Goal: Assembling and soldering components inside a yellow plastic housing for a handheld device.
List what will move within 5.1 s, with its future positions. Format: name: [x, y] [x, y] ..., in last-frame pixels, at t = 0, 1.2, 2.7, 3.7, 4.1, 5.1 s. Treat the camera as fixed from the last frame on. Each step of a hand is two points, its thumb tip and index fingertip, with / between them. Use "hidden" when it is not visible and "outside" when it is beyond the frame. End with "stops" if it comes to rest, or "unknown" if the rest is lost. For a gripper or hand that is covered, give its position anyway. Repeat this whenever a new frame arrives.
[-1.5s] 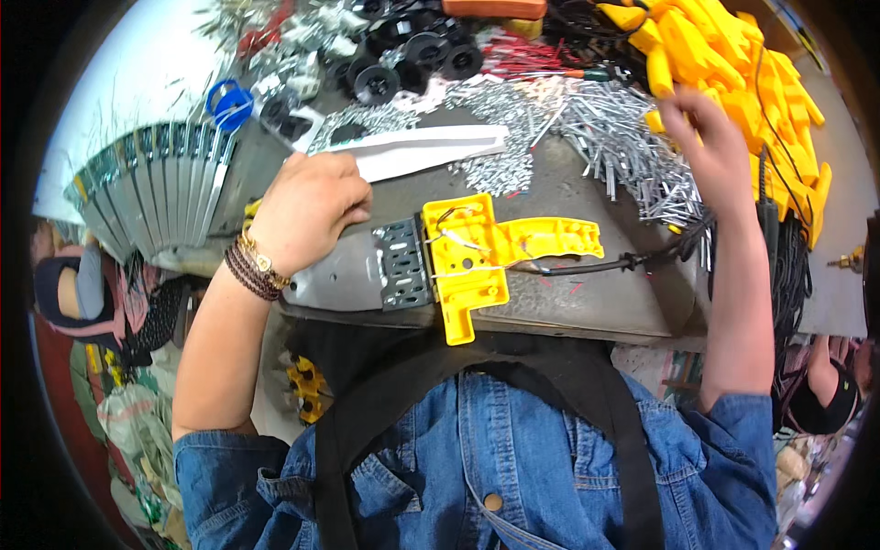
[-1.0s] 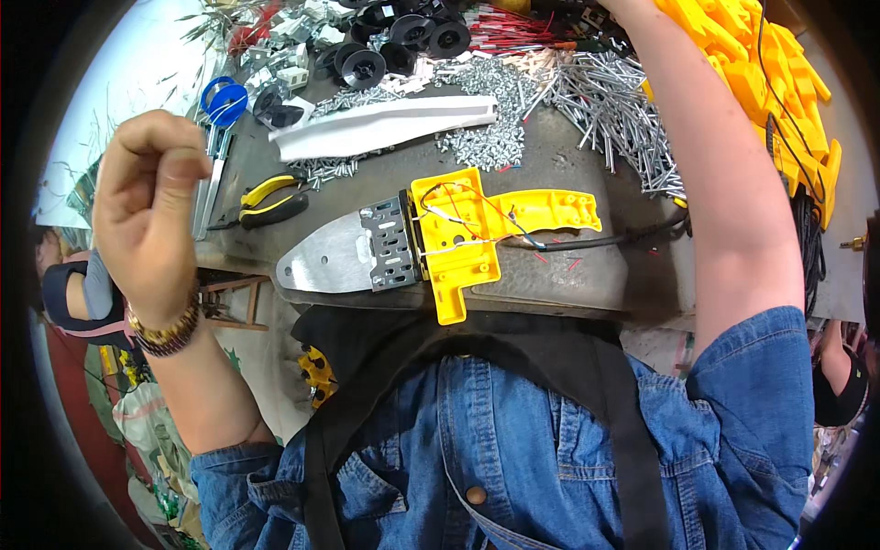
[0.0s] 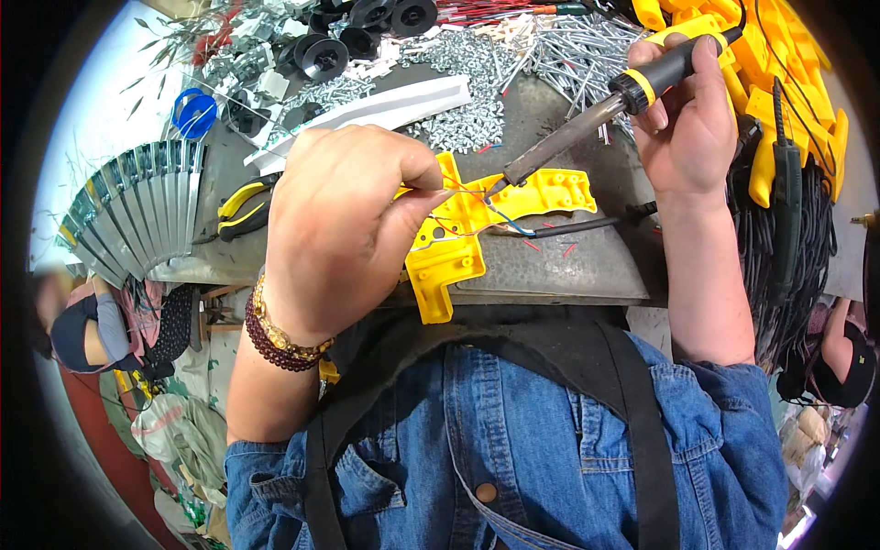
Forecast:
soldering iron with black and yellow handle: [622, 96] [627, 94] [583, 104] [607, 112] [613, 111] outside
thin silver solder wire: [275, 124] [273, 150] [266, 142] [295, 148] [301, 148] [279, 166]
left hand: [420, 191]/[425, 185] [424, 185]/[428, 178] [392, 224]/[400, 219] [433, 228]/[433, 210] [439, 227]/[446, 198] [367, 251]/[361, 252]
right hand: [711, 50]/[665, 40] [722, 59]/[678, 42] [677, 43]/[630, 46] [713, 60]/[657, 42] [720, 63]/[663, 41] outside

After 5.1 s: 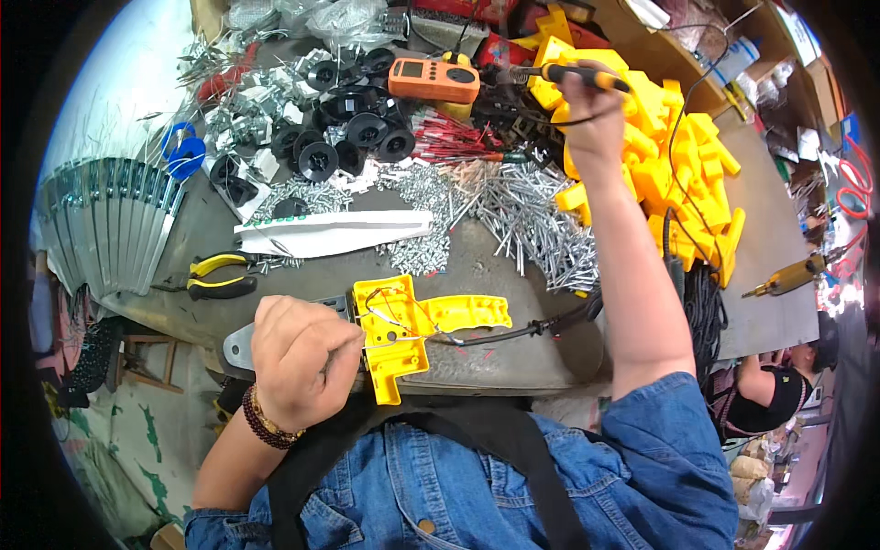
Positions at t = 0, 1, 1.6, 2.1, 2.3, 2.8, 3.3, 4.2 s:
soldering iron with black and yellow handle: [553, 73] [516, 88] [516, 88] [516, 88] [516, 88] [516, 88] [516, 88] hidden
yellow plastic housing with metal heating plate: [386, 331] [394, 325] [398, 333] [401, 335] [400, 331] [380, 325] [391, 326] [404, 327]
black power cord: [533, 329] [572, 314] [522, 309] [509, 294] [504, 287] [504, 285] [483, 287] [474, 283]
left hand: [344, 335]/[348, 335] [392, 348]/[398, 329] [398, 346]/[403, 318] [397, 335]/[394, 323] [399, 332]/[392, 323] [396, 326]/[389, 304] [356, 270]/[346, 259] [395, 294]/[389, 263]
right hand: [564, 73]/[574, 68] [477, 340]/[487, 331] [471, 330]/[483, 316] [467, 306]/[470, 295] [452, 315]/[458, 301] [453, 309]/[452, 296] [435, 310]/[438, 295] [442, 297]/[454, 287]

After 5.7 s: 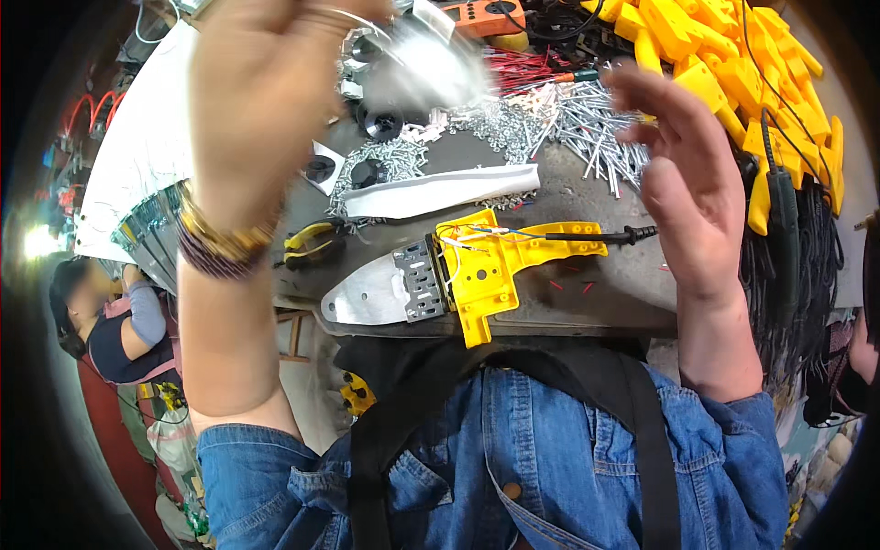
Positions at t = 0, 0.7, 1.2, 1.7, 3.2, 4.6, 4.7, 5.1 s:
black power cord: [626, 236] [626, 236] [626, 236] [580, 235] [578, 237] [628, 237] stops
white and metal thermostat switch: [440, 69] hidden hidden hidden hidden [535, 352] [540, 356] [537, 342]
left hand: outside [462, 382]/[465, 370] [434, 341]/[451, 301] [428, 326]/[405, 238] [432, 323]/[405, 237] [469, 311]/[458, 289] stops
right hand: [627, 177]/[623, 72] [562, 378]/[547, 360] [606, 315]/[558, 297] [607, 274]/[563, 253] [584, 277]/[546, 258] [536, 366]/[546, 340] [538, 375]/[545, 349] [537, 371]/[531, 323]

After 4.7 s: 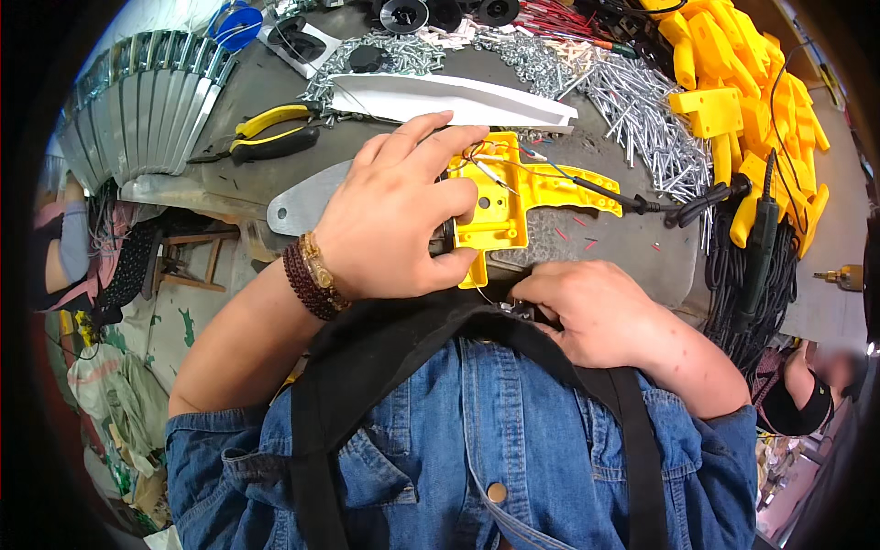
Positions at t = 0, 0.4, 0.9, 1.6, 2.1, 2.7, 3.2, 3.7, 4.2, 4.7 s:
soldering iron with black and yellow handle: hidden hidden hidden outside outside outside outside [661, 93] [666, 209] [678, 211]
thin silver solder wire: hidden hidden hidden hidden hidden hidden hidden [462, 196] [447, 168] [412, 175]
white and metal thermostat switch: [523, 309] [531, 295] [521, 233] [485, 215] [480, 208] [491, 194] [499, 200] stops
left hand: [449, 244]/[448, 214] [450, 242]/[448, 209] [453, 240]/[454, 203] [452, 239]/[481, 172] [457, 242]/[466, 173] [461, 258]/[474, 175] [387, 129]/[379, 115] [426, 192]/[429, 178] [428, 165]/[428, 161] [400, 179]/[394, 181]
right hand: [520, 330]/[525, 303] [528, 326]/[526, 271] [539, 247]/[513, 191] [507, 244]/[488, 228] [503, 232]/[495, 213] [505, 233]/[484, 211] [658, 118]/[656, 94] outside [736, 223]/[723, 206] [746, 221]/[729, 200]

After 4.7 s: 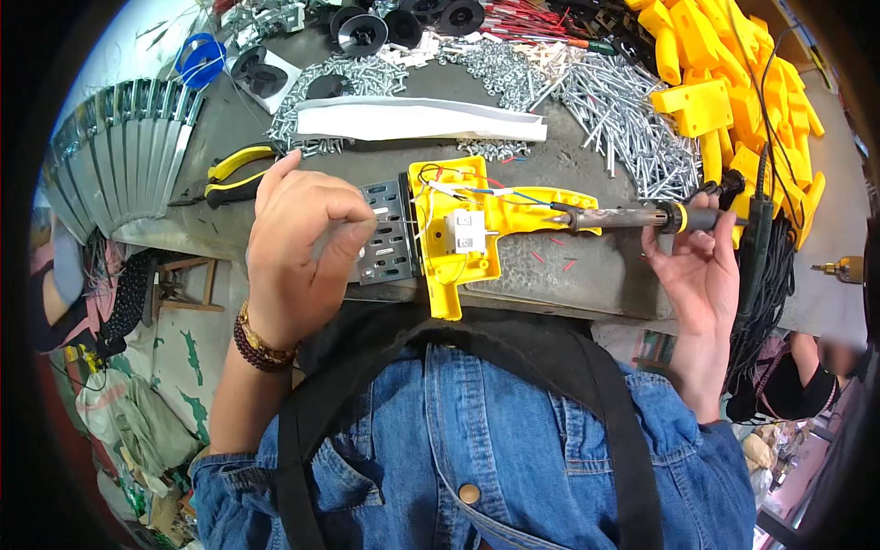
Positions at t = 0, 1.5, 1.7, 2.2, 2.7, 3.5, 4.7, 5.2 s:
soldering iron with black and yellow handle: [663, 217] [649, 186] [616, 193] [586, 189] stops
thin silver solder wire: [377, 212] [404, 228] [294, 116] [296, 104] [305, 102] [259, 147] stops
left hand: [364, 219]/[358, 222] [383, 227]/[382, 227] [400, 209]/[399, 207] [403, 206]/[406, 205] [412, 209]/[412, 207] [413, 199]/[426, 169] [414, 213]/[433, 172] [428, 221]/[441, 167]
right hand: [737, 221]/[718, 201] [713, 187]/[689, 170] [696, 184]/[667, 172] [671, 175]/[641, 163] [669, 171]/[637, 160] [671, 176]/[639, 163] [677, 181]/[646, 164] [679, 181]/[647, 162]

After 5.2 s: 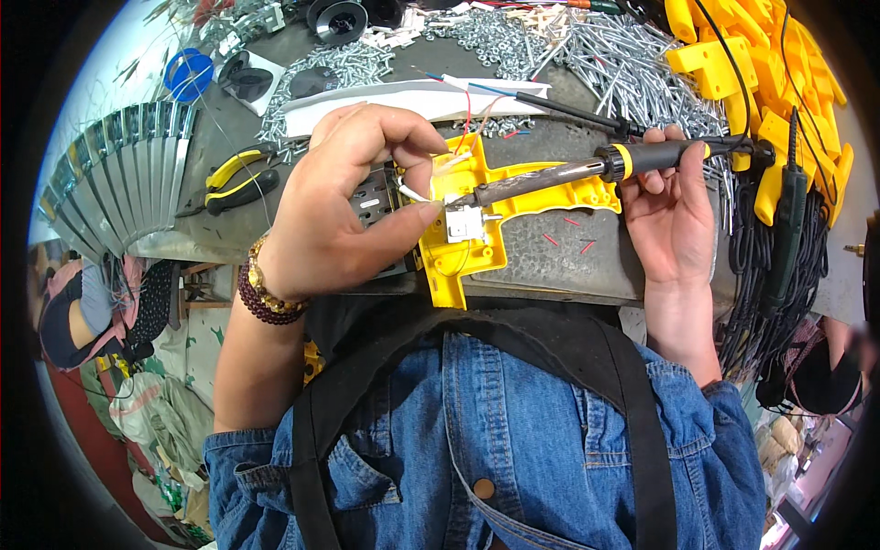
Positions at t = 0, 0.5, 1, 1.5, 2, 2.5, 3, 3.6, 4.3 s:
thin silver solder wire: [236, 154] [236, 154] [236, 154] [236, 154] [236, 154] [236, 154] [236, 154] [240, 158] [249, 169]
left hand: [424, 209]/[431, 150] [420, 209]/[426, 141] [422, 207]/[423, 143] [418, 209]/[423, 146] [422, 209]/[425, 147] [423, 210]/[428, 149] [420, 212]/[427, 152] [302, 286]/[296, 246] [391, 245]/[385, 235]

